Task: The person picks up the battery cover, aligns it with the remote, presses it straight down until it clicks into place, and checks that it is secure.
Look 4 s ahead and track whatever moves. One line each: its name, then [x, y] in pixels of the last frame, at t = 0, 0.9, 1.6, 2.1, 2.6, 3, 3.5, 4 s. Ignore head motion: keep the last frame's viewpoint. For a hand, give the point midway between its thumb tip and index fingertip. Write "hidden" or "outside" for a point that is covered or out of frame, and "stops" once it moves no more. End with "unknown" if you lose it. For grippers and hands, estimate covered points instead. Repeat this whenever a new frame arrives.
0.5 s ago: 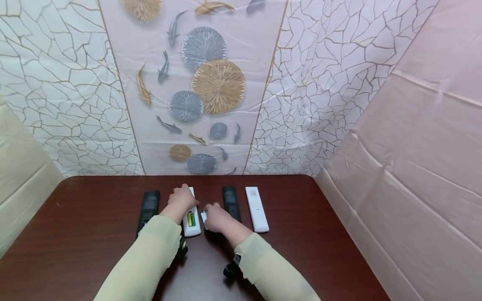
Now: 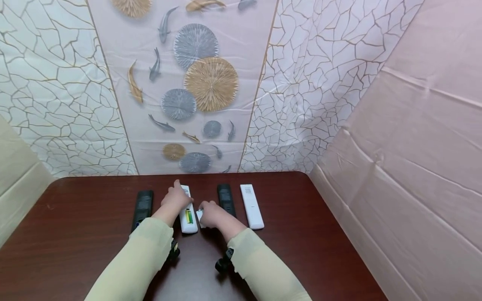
white battery cover: [200, 217] [202, 218] [206, 214] [213, 204] [204, 211] [196, 217] stops
right hand: [206, 214] [207, 215] [212, 206] [220, 197] [211, 202] [204, 209] stops

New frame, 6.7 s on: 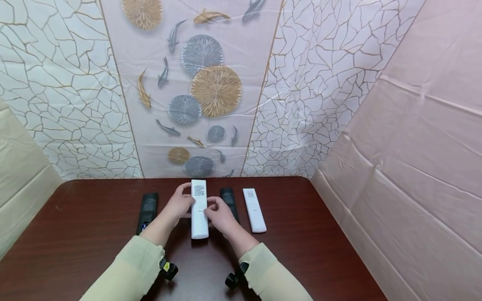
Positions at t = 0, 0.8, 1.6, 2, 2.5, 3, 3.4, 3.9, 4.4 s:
left hand: [198, 190] [204, 192] [205, 196] [205, 198] [203, 198] [187, 199] [183, 202] [166, 204] [155, 206]
right hand: [211, 203] [224, 208] [225, 209] [224, 209] [222, 209] [212, 210] [204, 210] [178, 218] [173, 218]

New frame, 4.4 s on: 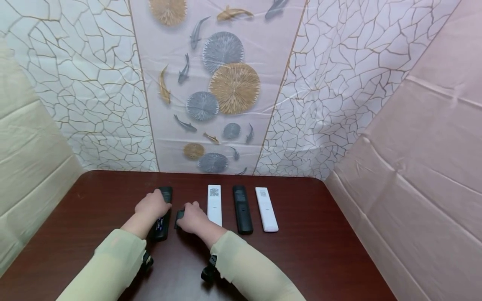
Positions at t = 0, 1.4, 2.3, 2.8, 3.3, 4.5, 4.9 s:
black remote control: [161, 214] [163, 214] [165, 213] [173, 207] [179, 203] [185, 199] [185, 200]
black battery cover: [179, 219] [179, 221] [180, 217] [187, 209] [194, 206] [186, 212] [186, 212]
left hand: [169, 200] [167, 200] [170, 198] [176, 189] [179, 183] [187, 181] [187, 181]
right hand: [187, 212] [188, 216] [187, 208] [196, 201] [200, 198] [194, 202] [193, 203]

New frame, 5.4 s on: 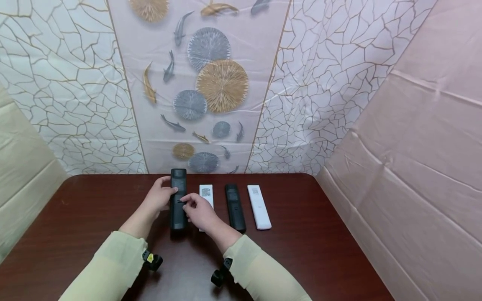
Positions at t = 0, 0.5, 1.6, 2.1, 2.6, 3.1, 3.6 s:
left hand: [179, 182] [179, 182] [181, 180] [179, 182] [182, 186] [182, 191] [180, 193]
right hand: [187, 202] [189, 200] [191, 193] [190, 193] [199, 199] [218, 207] [225, 210]

